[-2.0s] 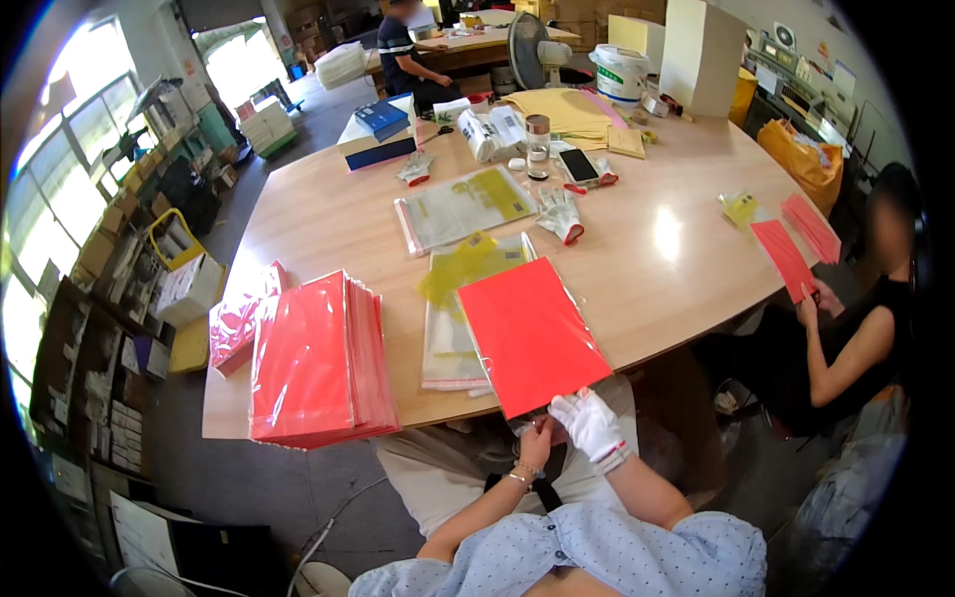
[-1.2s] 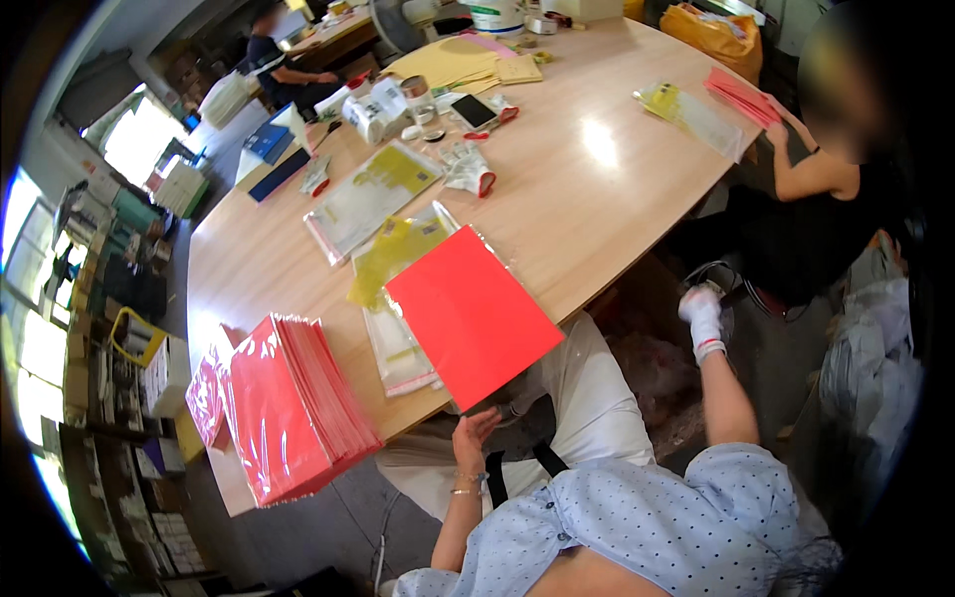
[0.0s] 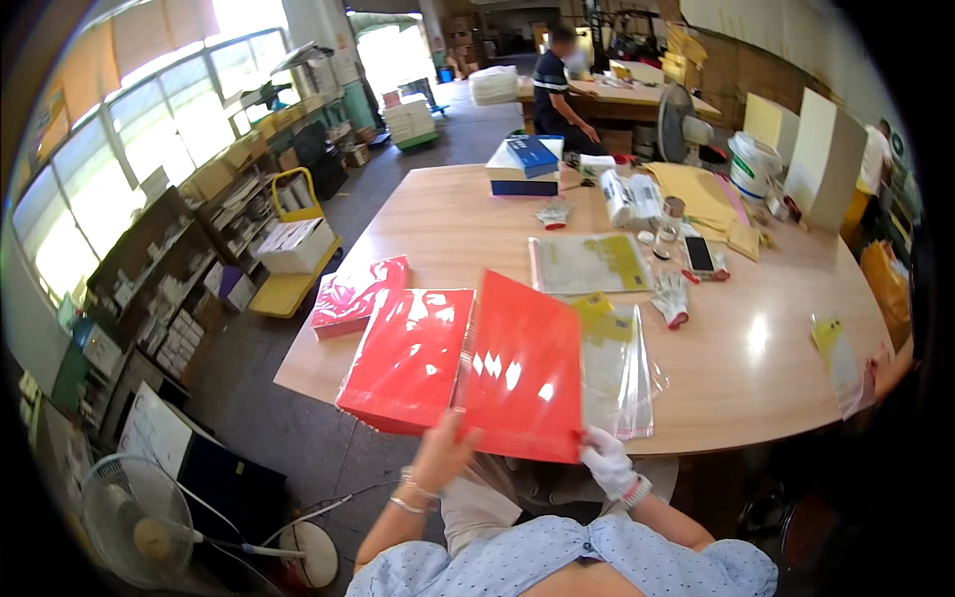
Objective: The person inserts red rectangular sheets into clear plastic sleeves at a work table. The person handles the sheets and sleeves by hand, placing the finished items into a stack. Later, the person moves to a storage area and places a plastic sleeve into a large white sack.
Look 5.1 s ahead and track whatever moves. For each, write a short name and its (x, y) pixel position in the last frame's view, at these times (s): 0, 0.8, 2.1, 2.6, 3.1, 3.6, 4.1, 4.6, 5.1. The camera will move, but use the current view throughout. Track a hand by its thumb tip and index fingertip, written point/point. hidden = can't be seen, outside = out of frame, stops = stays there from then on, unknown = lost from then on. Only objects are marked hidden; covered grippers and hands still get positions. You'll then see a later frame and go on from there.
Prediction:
red sheet in clear plastic sleeve: (521, 367) (410, 356) (412, 348) (412, 348) (412, 348) (412, 348) (412, 348) (412, 348) hidden
stack of clear sleeves with yellow print: (840, 363) (840, 363) (840, 363) (840, 363) (835, 354) (801, 369) (720, 377) (719, 390) (605, 364)
stack of clear sleeves with yellow print: (609, 366) (609, 366) (602, 372) (590, 359) (590, 359) (590, 359) (590, 359) (590, 359) hidden
left hand: (476, 432)/(465, 418) (411, 370)/(397, 344) (553, 404)/(527, 382) (588, 396)/(574, 372) (640, 400)/(631, 380) (664, 423)/(656, 417) (691, 399)/(668, 405) (680, 402)/(674, 395) (558, 387)/(555, 371)
right hand: (580, 451)/(571, 433) (625, 381)/(632, 362) (647, 412)/(648, 403) (818, 416)/(822, 414) (824, 384)/(826, 382) (765, 391)/(764, 392) (695, 409)/(691, 408) (728, 357)/(731, 336) (627, 304)/(624, 303)

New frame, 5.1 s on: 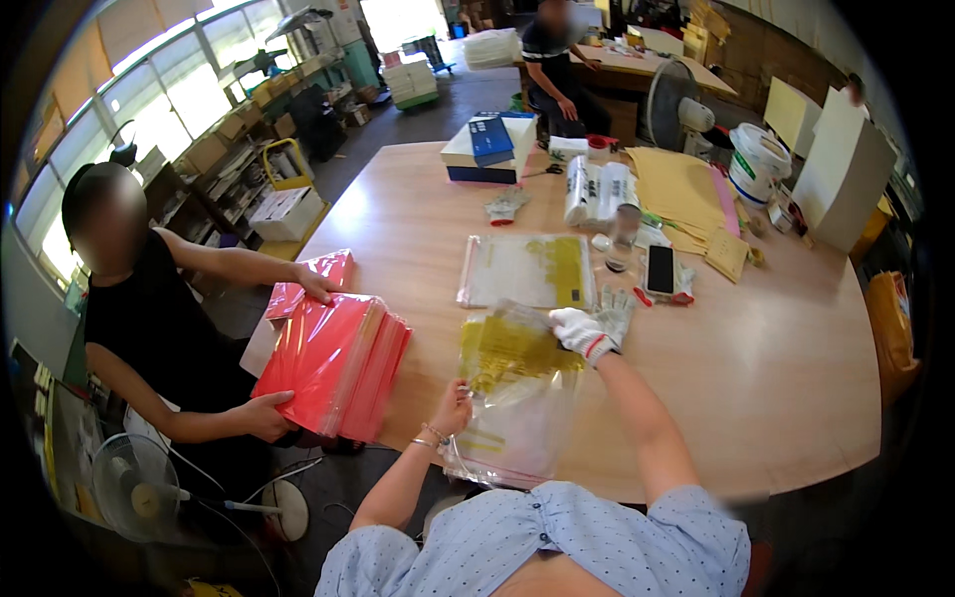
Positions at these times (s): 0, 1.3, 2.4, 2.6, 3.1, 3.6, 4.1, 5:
stack of clear sleeves with yellow print: (515, 391) (503, 410) (519, 409) (523, 426) (518, 297) (528, 282) stops
left hand: (471, 402)/(471, 386) (443, 441)/(420, 415) (448, 415)/(442, 403) (447, 405)/(454, 402) (457, 296)/(448, 289) (479, 290)/(456, 273) (477, 296)/(457, 280) (479, 286)/(475, 285)
right hand: (558, 328)/(556, 325) (534, 363)/(525, 354) (600, 400)/(600, 394) (604, 394)/(595, 400) (589, 291)/(589, 281) (584, 278)/(599, 268) (586, 283)/(597, 276) (575, 279)/(585, 280)

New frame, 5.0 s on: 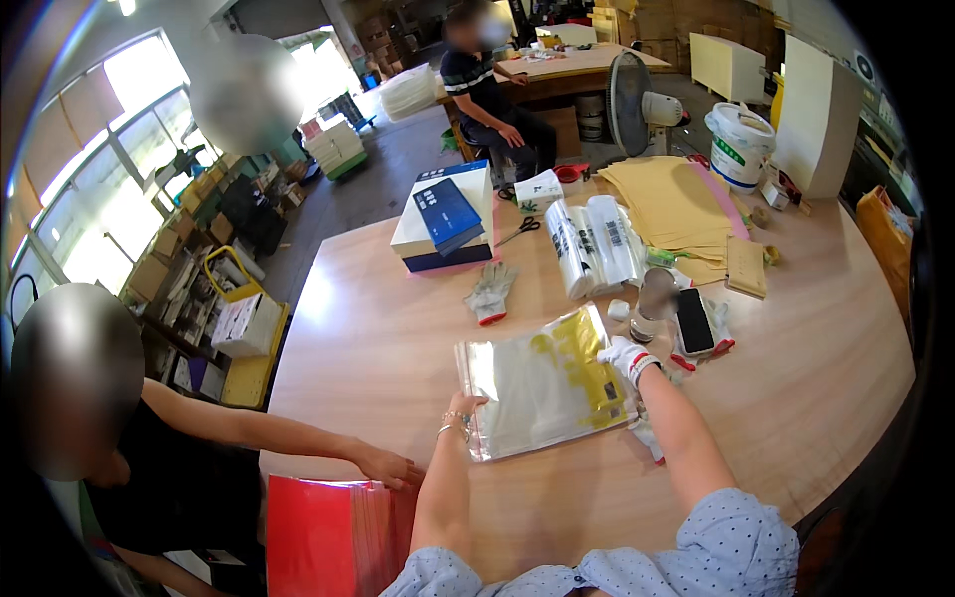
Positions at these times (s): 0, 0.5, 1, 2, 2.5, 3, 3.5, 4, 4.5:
stack of clear sleeves with yellow print: (543, 385) (540, 544) (498, 576) outside hidden hidden hidden hidden hidden
left hand: (487, 400)/(480, 397) (480, 568)/(469, 551) outside/(439, 594) outside unknown
right hand: (595, 358)/(603, 351) (610, 515)/(603, 507) (578, 551)/(559, 539) outside outside unknown

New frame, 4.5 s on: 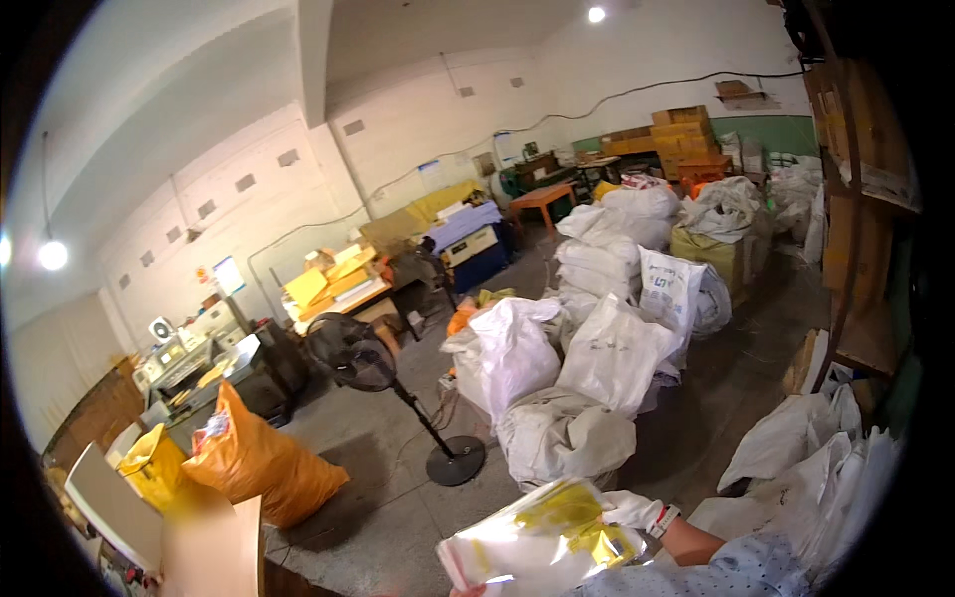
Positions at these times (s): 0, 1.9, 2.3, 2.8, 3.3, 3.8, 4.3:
stack of clear sleeves with yellow print: (540, 543) (759, 202) (713, 213) (703, 226) (738, 221) (736, 211) (746, 230)
large off-white woven sack: (722, 209) (722, 209) (722, 209) (715, 212) (717, 212) (710, 200) (712, 172)
left hand: (486, 589)/(484, 579) (742, 204)/(743, 205) (699, 211)/(699, 212) (700, 224)/(701, 226) (737, 219)/(738, 220) (731, 213)/(731, 214) (724, 229)/(724, 232)
right hand: (600, 521)/(589, 513) (767, 158)/(763, 158) (761, 206)/(761, 206) (733, 216)/(729, 216) (734, 214)/(727, 214) (707, 189)/(705, 194) (710, 156)/(705, 159)

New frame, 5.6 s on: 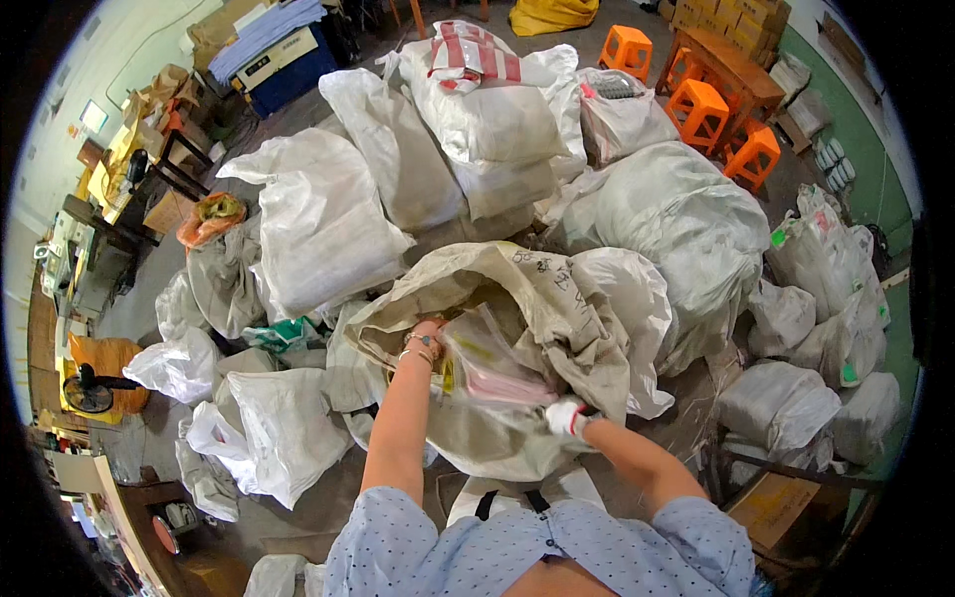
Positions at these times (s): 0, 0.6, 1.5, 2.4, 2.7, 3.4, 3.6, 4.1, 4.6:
stack of clear sleeves with yellow print: (489, 363) (488, 423) hidden hidden hidden hidden hidden hidden hidden
large off-white woven sack: (492, 358) (497, 363) (548, 363) (526, 362) (526, 386) (548, 444) (537, 405) (491, 325) (487, 336)
left hand: (439, 333)/(441, 326) (481, 378)/(479, 367) (595, 374)/(593, 356) (468, 391)/(458, 379) (465, 426)/(454, 415) (506, 575)/(487, 563) outside/(460, 588) (404, 163)/(374, 154) outside
right hand: (549, 427)/(557, 421) (530, 393)/(552, 342) (642, 209)/(619, 139) (571, 183)/(539, 116) (605, 198)/(569, 141) (731, 223)/(685, 159) (724, 155)/(684, 117) (539, 372)/(510, 303) (554, 259)/(549, 252)

